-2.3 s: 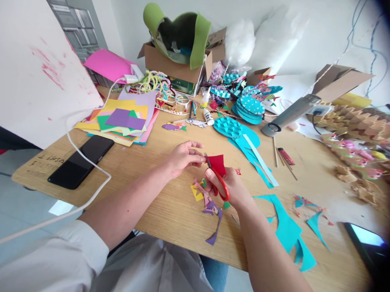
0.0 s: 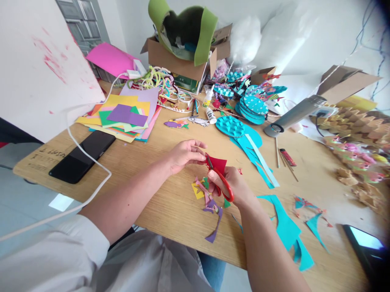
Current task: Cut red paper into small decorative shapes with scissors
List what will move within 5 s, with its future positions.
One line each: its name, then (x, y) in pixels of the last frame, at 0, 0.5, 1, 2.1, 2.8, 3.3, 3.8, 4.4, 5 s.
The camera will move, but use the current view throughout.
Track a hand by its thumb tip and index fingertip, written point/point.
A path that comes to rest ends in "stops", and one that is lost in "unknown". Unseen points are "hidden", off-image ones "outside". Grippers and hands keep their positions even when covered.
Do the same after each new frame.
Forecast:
red-handled scissors: (218, 177) (220, 177) (221, 178) (224, 166) (233, 163) (234, 163) (234, 162) (232, 162) (219, 175)
red paper piece: (218, 165) (210, 158) (211, 162) (210, 165) (215, 162) (217, 161) (218, 161) (216, 161) (212, 157)
left hand: (207, 159)/(207, 148) (203, 152)/(201, 145) (204, 157)/(204, 148) (204, 158)/(206, 150) (207, 153)/(205, 146) (215, 158)/(210, 154) (214, 157)/(209, 153) (212, 154)/(209, 155) (210, 150)/(206, 151)
right hand: (203, 175)/(205, 184) (203, 177)/(211, 189) (204, 176)/(213, 191) (209, 169)/(219, 162) (216, 164)/(224, 160) (218, 162)/(225, 160) (218, 161)/(225, 160) (217, 161)/(224, 160) (206, 169)/(206, 185)

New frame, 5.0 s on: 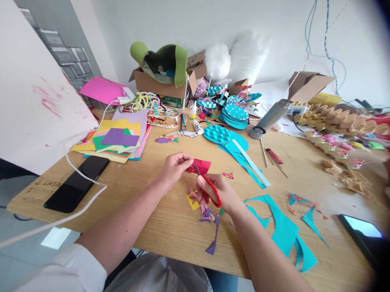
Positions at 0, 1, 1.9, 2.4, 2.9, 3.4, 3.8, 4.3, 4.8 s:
right hand: (194, 179)/(197, 195) (201, 174)/(200, 191) (201, 174)/(201, 191) (199, 176)/(203, 191) (198, 178)/(203, 191) (197, 177)/(202, 190) (196, 179)/(203, 191) (196, 178)/(200, 190) (199, 176)/(203, 192)

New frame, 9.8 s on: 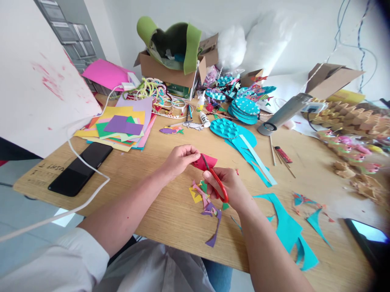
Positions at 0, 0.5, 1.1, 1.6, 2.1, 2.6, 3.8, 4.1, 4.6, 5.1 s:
red-handled scissors: (214, 177) (214, 177) (213, 177) (214, 177) (213, 177) (213, 177) (214, 176) (233, 166) (234, 161) (238, 160)
red paper piece: (205, 162) (205, 162) (206, 163) (206, 163) (205, 163) (205, 163) (203, 164) (204, 165) (213, 160) (216, 158)
tiny red paper cutout: hidden hidden hidden hidden hidden hidden hidden hidden (187, 146) (181, 159)
left hand: (202, 156)/(200, 158) (203, 156)/(200, 158) (203, 156)/(200, 158) (203, 156)/(200, 159) (203, 157)/(200, 159) (203, 157)/(200, 159) (202, 157)/(200, 158) (203, 156)/(200, 158) (188, 148)/(187, 150) (178, 155)/(179, 157)
right hand: (199, 174)/(208, 186) (200, 174)/(207, 185) (200, 174)/(206, 186) (201, 173)/(206, 187) (200, 174)/(205, 187) (199, 174)/(206, 187) (200, 173)/(205, 187) (214, 160)/(219, 167) (218, 160)/(226, 159) (223, 158)/(229, 157)

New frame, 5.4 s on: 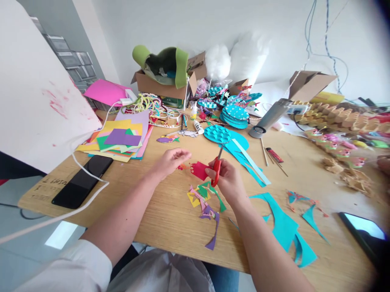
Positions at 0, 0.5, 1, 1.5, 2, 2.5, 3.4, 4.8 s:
red-handled scissors: (218, 166) (213, 167) (226, 163) (216, 167) (224, 168) (206, 180) stops
red paper piece: (200, 170) (197, 168) (202, 167) (196, 164) (194, 163) (190, 160) (190, 163) (190, 164)
left hand: (192, 156)/(192, 157) (200, 166)/(197, 165) (204, 170)/(202, 171) (199, 166)/(199, 162) (201, 167)/(200, 163) (196, 161)/(194, 158) (198, 163)/(196, 162) (198, 164)/(196, 163)
right hand: (203, 169)/(211, 167) (200, 171)/(208, 168) (209, 165)/(217, 162) (202, 169)/(211, 166) (212, 162)/(213, 167) (193, 177)/(202, 184) stops

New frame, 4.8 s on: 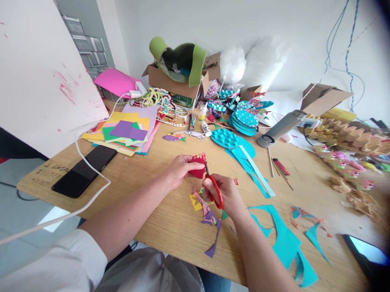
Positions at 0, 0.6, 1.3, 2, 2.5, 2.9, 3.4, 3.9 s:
red paper piece: (197, 166) (197, 167) (196, 167) (196, 166) (196, 162) (199, 158) stops

